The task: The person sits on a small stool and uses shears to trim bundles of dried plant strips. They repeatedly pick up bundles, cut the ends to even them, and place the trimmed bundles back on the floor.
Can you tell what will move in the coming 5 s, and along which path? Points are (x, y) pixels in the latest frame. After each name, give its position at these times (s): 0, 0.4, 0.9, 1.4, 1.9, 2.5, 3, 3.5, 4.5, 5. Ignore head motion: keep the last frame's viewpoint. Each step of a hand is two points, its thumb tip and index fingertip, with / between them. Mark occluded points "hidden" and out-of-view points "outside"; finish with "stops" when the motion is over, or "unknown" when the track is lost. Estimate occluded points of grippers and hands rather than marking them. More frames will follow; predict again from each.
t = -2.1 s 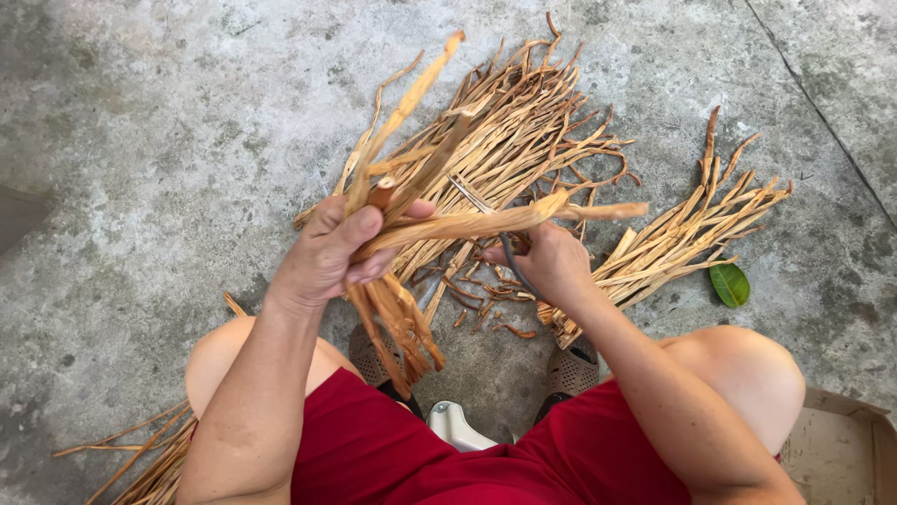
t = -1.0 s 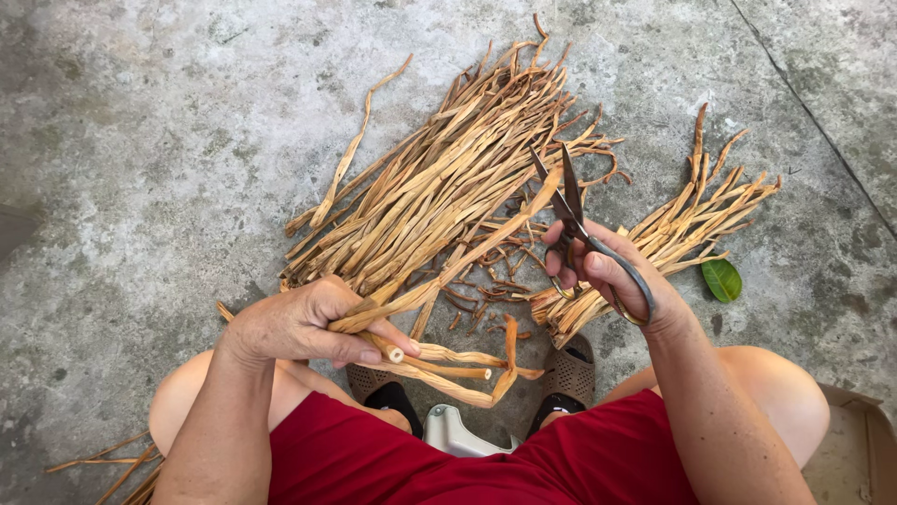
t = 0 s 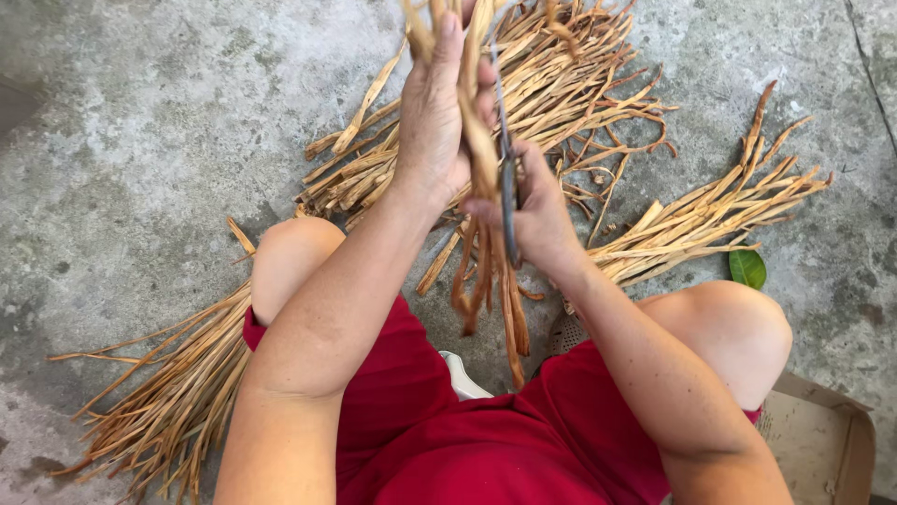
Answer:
large metal shears: (507, 157) (673, 110) (711, 100) (682, 122) (566, 190) (699, 121) (583, 202) (579, 176) (707, 149) (615, 158)
bundle of dried plant strips: (476, 126) (589, 186) (520, 140) (466, 85) (446, 73) (473, 85) (383, 57) (400, 54) (419, 62) (471, 104)
left hand: (451, 22)/(486, 16) (588, 222)/(581, 165) (550, 114)/(554, 117) (507, 60)/(499, 62) (479, 54)/(464, 60) (506, 77)/(506, 53) (391, 17)/(394, 28) (445, 36)/(418, 20) (469, 47)/(444, 34) (523, 105)/(510, 92)
right hand: (466, 208)/(492, 151) (625, 103)/(637, 87) (689, 92)/(700, 79) (637, 135)/(652, 117) (542, 197)/(584, 169) (636, 143)/(662, 131) (547, 224)/(566, 168) (542, 199)/(561, 156) (660, 148)/(672, 122) (585, 159)/(621, 121)

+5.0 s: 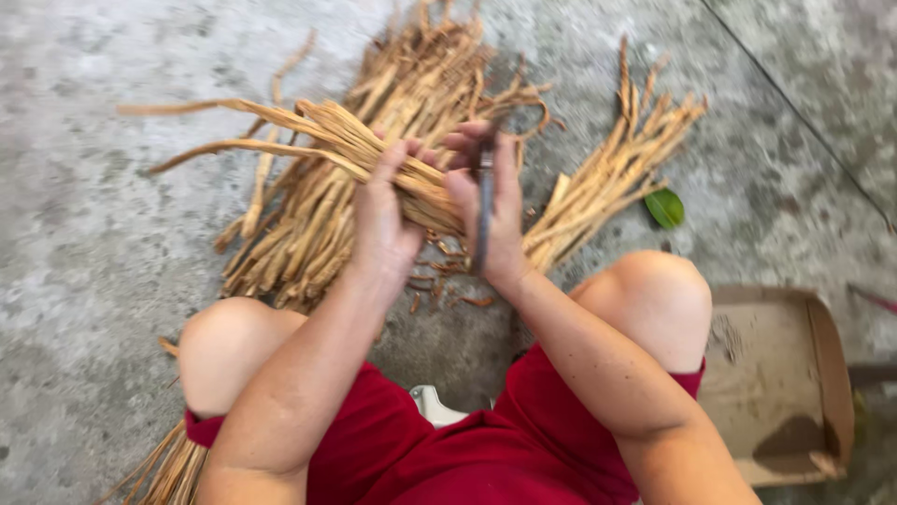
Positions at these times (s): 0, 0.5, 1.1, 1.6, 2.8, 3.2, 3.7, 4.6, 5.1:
large metal shears: (486, 157) outside outside (839, 207) (702, 97) (686, 83) (504, 138) (534, 79) (560, 79)
bundle of dried plant strips: (357, 147) (516, 99) (580, 205) (603, 193) (603, 193) hidden hidden hidden hidden
bundle of dried plant strips: hidden hidden hidden hidden hidden (382, 170) (331, 199) (473, 176) (447, 208)
left hand: (395, 136)/(381, 127) (582, 42)/(584, 51) (542, 248)/(535, 229) (564, 257)/(535, 213) (401, 295)/(382, 278) (395, 202)/(389, 190) (323, 178)/(352, 179) (416, 209)/(401, 179) (455, 211)/(460, 236)
right hand: (458, 169)/(480, 122) outside outside outside/(872, 179) (764, 86)/(704, 97) (729, 67)/(670, 81) (472, 183)/(472, 121) (495, 165)/(486, 108) (510, 141)/(515, 85)

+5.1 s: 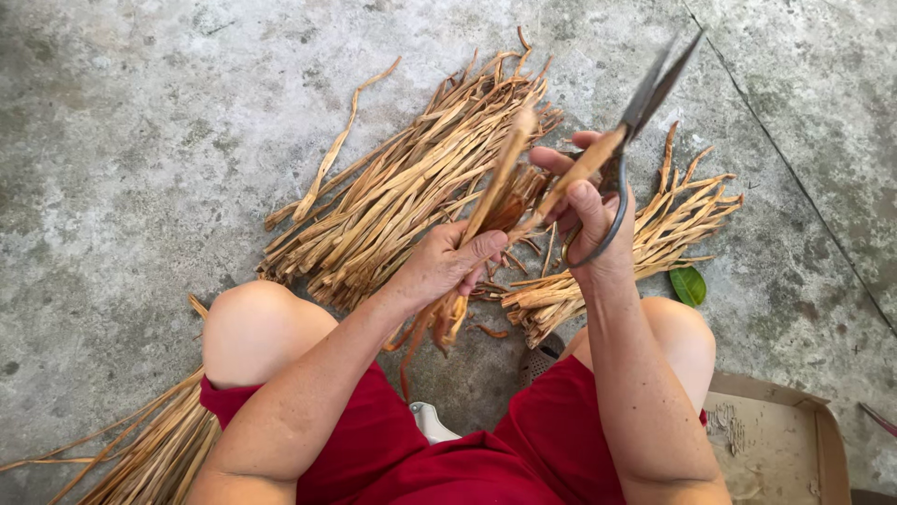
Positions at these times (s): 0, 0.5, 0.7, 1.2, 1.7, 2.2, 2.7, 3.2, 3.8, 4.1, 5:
large metal shears: (621, 140) (589, 148) (530, 167) (551, 169) (612, 150) (528, 227) (520, 226) (533, 227) (558, 228) (565, 221) (576, 239)
bundle of dried plant strips: (491, 231) (482, 232) (473, 231) (478, 212) (457, 233) (385, 191) (412, 206) (436, 231) (462, 253) (454, 247) (455, 242)
left hand: (497, 236)/(493, 262) (473, 213)/(495, 240) (477, 215)/(490, 241) (507, 247)/(488, 214) (473, 241)/(480, 234) (415, 202)/(406, 194) (442, 220)/(432, 195) (462, 266)/(441, 213) (447, 292)/(448, 240) (450, 288)/(444, 239) (466, 284)/(448, 242)
right hand: (566, 184)/(577, 138) (522, 206)/(546, 153) (493, 217)/(516, 162) (512, 203)/(554, 156) (559, 187)/(602, 145) (501, 254)/(512, 218) (498, 242)/(505, 227) (520, 257)/(533, 211) (532, 264)/(539, 209) (536, 243)/(543, 216) (529, 253)/(543, 207)

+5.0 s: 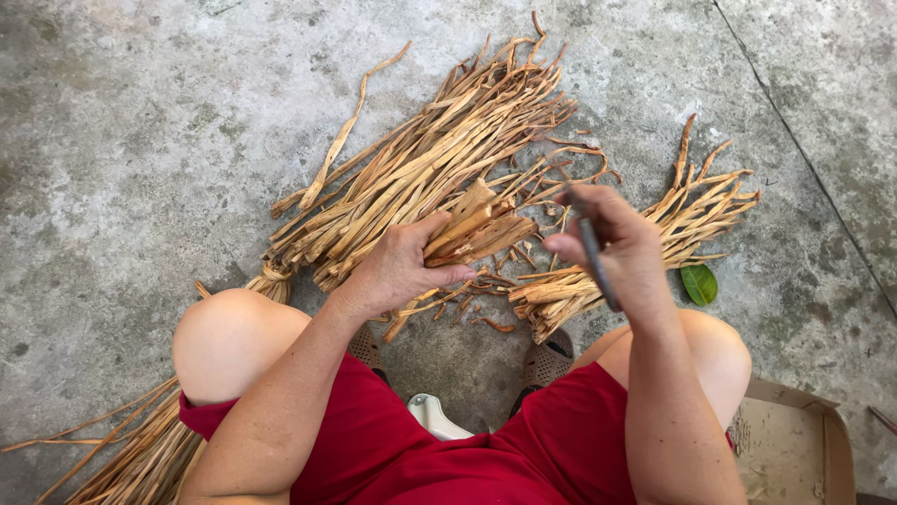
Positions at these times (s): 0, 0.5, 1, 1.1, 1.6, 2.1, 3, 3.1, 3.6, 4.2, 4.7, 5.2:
large metal shears: (587, 236) (592, 230) (569, 197) (579, 203) (610, 186) (566, 224) (692, 162) (686, 187) (628, 226) (685, 236) (545, 235) (535, 236)
bundle of dried plant strips: (462, 236) (474, 229) (478, 210) (480, 205) (494, 222) (490, 203) (557, 195) (548, 215) (398, 155) (351, 146) (424, 188) (450, 199)
left hand: (473, 279)/(456, 235) (489, 272)/(479, 230) (505, 248)/(478, 215) (507, 244)/(479, 210) (514, 246)/(489, 209) (503, 220)/(482, 197) (529, 223)/(553, 242) (487, 197)/(540, 219) (304, 56)/(322, 41) (356, 106)/(396, 100) (441, 181)/(465, 175) (464, 216)/(479, 208)
right hand: (539, 249)/(555, 202) (539, 249)/(554, 201) (525, 240)/(556, 182) (519, 242)/(557, 190) (563, 206)/(605, 167) (526, 226)/(566, 185) (601, 173)/(654, 147) (583, 205)/(640, 175) (564, 250)/(585, 217) (662, 219)/(668, 210) (518, 284)/(544, 211) (506, 276)/(527, 219)

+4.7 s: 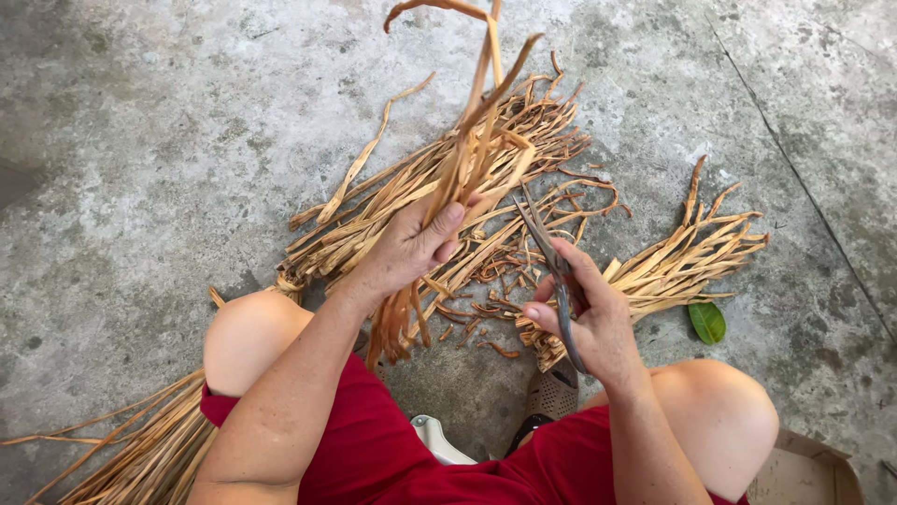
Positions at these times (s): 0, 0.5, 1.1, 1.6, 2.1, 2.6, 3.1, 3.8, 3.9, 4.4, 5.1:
large metal shears: (556, 264) (547, 264) (563, 271) (594, 276) (611, 253) (645, 260) (620, 301) (565, 293) (559, 287) (600, 260) (503, 277)
bundle of dried plant strips: (442, 210) (466, 223) (461, 224) (462, 236) (463, 269) (445, 266) (440, 298) (446, 316) (444, 315) (369, 257) (331, 235)
left hand: (459, 205)/(481, 200) (479, 240)/(493, 233) (473, 242)/(476, 232) (467, 252)/(458, 232) (464, 290)/(460, 258) (445, 288)/(446, 257) (430, 321)/(446, 297) (439, 311)/(468, 332) (448, 316)/(474, 346) (355, 236)/(410, 276) (299, 225)/(369, 266)
right hand: (527, 310)/(556, 240) (515, 301)/(539, 247) (527, 311)/(556, 250) (557, 288)/(567, 261) (578, 278)/(591, 240) (612, 290)/(627, 247) (603, 335)/(584, 282) (538, 327)/(557, 266) (530, 318)/(554, 258) (566, 274)/(576, 250) (502, 291)/(480, 284)

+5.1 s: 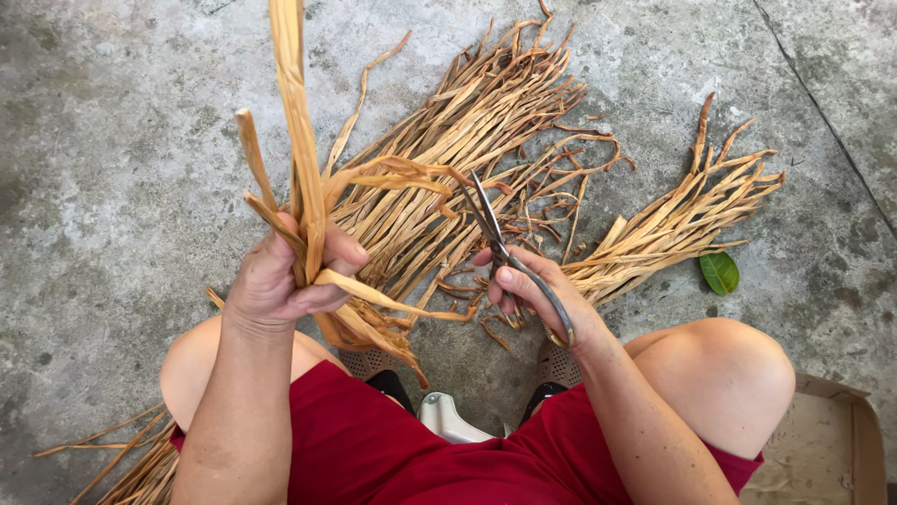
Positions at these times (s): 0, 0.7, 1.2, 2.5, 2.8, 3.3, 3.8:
large metal shears: (500, 252) (529, 230) (510, 251) (484, 264) (453, 265) (669, 143) outside
bundle of dried plant strips: (311, 231) (297, 230) (325, 207) (343, 203) (410, 212) (585, 207) (744, 199)
left hand: (276, 225)/(357, 258) (257, 212)/(343, 234) (272, 157)/(348, 147) (283, 138)/(349, 122) (364, 138)/(422, 129) (573, 292)/(568, 228) (699, 244)/(706, 205)
right hand: (500, 268)/(478, 261) (529, 243)/(501, 244) (472, 289)/(486, 240) (452, 309)/(474, 246) (426, 295)/(456, 244) (617, 116)/(658, 89) outside

